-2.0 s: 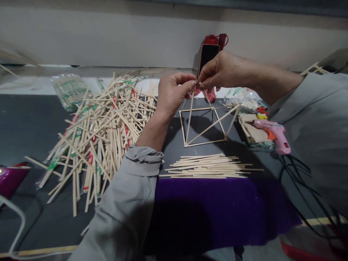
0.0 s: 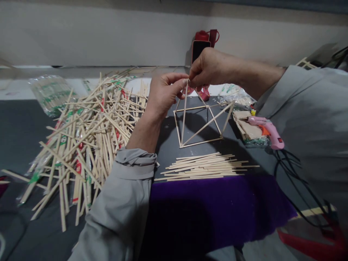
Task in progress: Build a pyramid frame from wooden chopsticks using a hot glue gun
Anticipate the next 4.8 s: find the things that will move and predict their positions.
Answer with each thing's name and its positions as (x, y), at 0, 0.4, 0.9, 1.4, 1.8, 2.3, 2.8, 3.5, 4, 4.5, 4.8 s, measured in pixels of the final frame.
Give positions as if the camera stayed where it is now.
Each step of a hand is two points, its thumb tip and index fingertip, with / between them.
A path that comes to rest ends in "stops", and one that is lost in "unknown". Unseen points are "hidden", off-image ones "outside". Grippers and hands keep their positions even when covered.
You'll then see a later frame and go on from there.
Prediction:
pink hot glue gun: (268, 127) (268, 127) (268, 127) (268, 127) (268, 127) (276, 124) (324, 99) (237, 72) (228, 70) (222, 72) (221, 73)
left hand: (191, 78)/(190, 80) (192, 78)/(189, 81) (191, 80)/(190, 81) (192, 80)/(192, 81) (193, 78)/(189, 80) (192, 78)/(190, 79) (192, 80)/(189, 81) (189, 81)/(186, 81) (190, 83)/(186, 82) (190, 86)/(184, 84) (191, 87)/(184, 87)
right hand: (191, 89)/(192, 89) (196, 89)/(192, 91) (238, 85)/(230, 86) (288, 153)/(283, 150) (278, 137)/(277, 140) (276, 132)/(282, 139) (302, 118)/(299, 108) (235, 70)/(233, 82) (225, 69)/(224, 80) (221, 71)/(218, 81) (219, 72)/(217, 84)

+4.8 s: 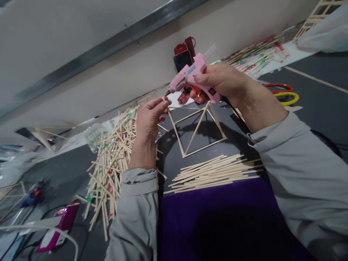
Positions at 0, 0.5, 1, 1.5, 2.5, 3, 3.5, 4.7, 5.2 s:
pink hot glue gun: (195, 77) (194, 77) (194, 77) (194, 76) (194, 76) (194, 76) (193, 76) (230, 32) (322, 87)
right hand: (189, 77)/(190, 89) (189, 77)/(195, 91) (189, 78)/(195, 91) (189, 78)/(195, 92) (189, 78)/(199, 91) (190, 77)/(198, 91) (189, 78)/(197, 91) (237, 34)/(221, 47) (311, 86)/(313, 95)

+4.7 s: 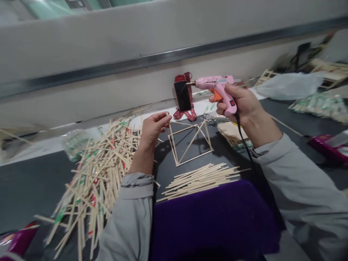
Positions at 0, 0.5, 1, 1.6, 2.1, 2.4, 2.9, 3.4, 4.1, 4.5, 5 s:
pink hot glue gun: (219, 88) (265, 121) (254, 133) (245, 136) hidden hidden hidden hidden hidden hidden hidden
right hand: (221, 85)/(212, 89) (262, 118)/(264, 124) (255, 132)/(269, 142) (177, 120)/(175, 114) (175, 123)/(176, 122) (173, 118)/(173, 112) (174, 119)/(172, 115) (173, 119)/(174, 119) stops

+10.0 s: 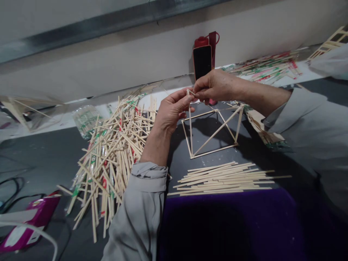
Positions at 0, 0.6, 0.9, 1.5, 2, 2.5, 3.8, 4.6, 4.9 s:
left hand: (197, 94)/(194, 91) (197, 93)/(194, 91) (196, 93)/(194, 91) (198, 95)/(196, 92) (198, 94)/(197, 92) (198, 93)/(197, 91) (198, 92)/(197, 90) (199, 92)/(196, 90) (188, 82)/(188, 93)
right hand: (188, 101)/(195, 102) (188, 101)/(194, 102) (188, 103)/(194, 102) (250, 51)/(239, 50) (265, 82)/(262, 82) (244, 107)/(241, 101) (250, 97)/(244, 95) (255, 95)/(246, 95) (258, 91)/(248, 93)

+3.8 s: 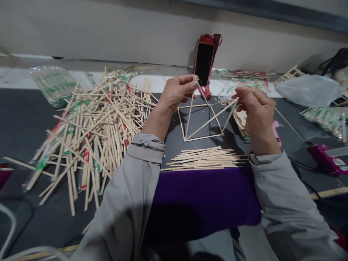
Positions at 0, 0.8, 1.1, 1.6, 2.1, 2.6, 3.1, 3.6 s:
left hand: (201, 82)/(199, 80) (202, 82)/(198, 80) (196, 70)/(191, 81) (187, 84)/(186, 89) (171, 97)/(172, 100) (175, 83)/(172, 86) (179, 93)/(183, 88) (192, 128)/(181, 140)
right hand: (242, 93)/(237, 91) (245, 92)/(238, 93) (248, 90)/(239, 91) (250, 88)/(239, 94) (246, 88)/(236, 96) (254, 86)/(244, 93) (301, 78)/(296, 73) (248, 108)/(246, 103)

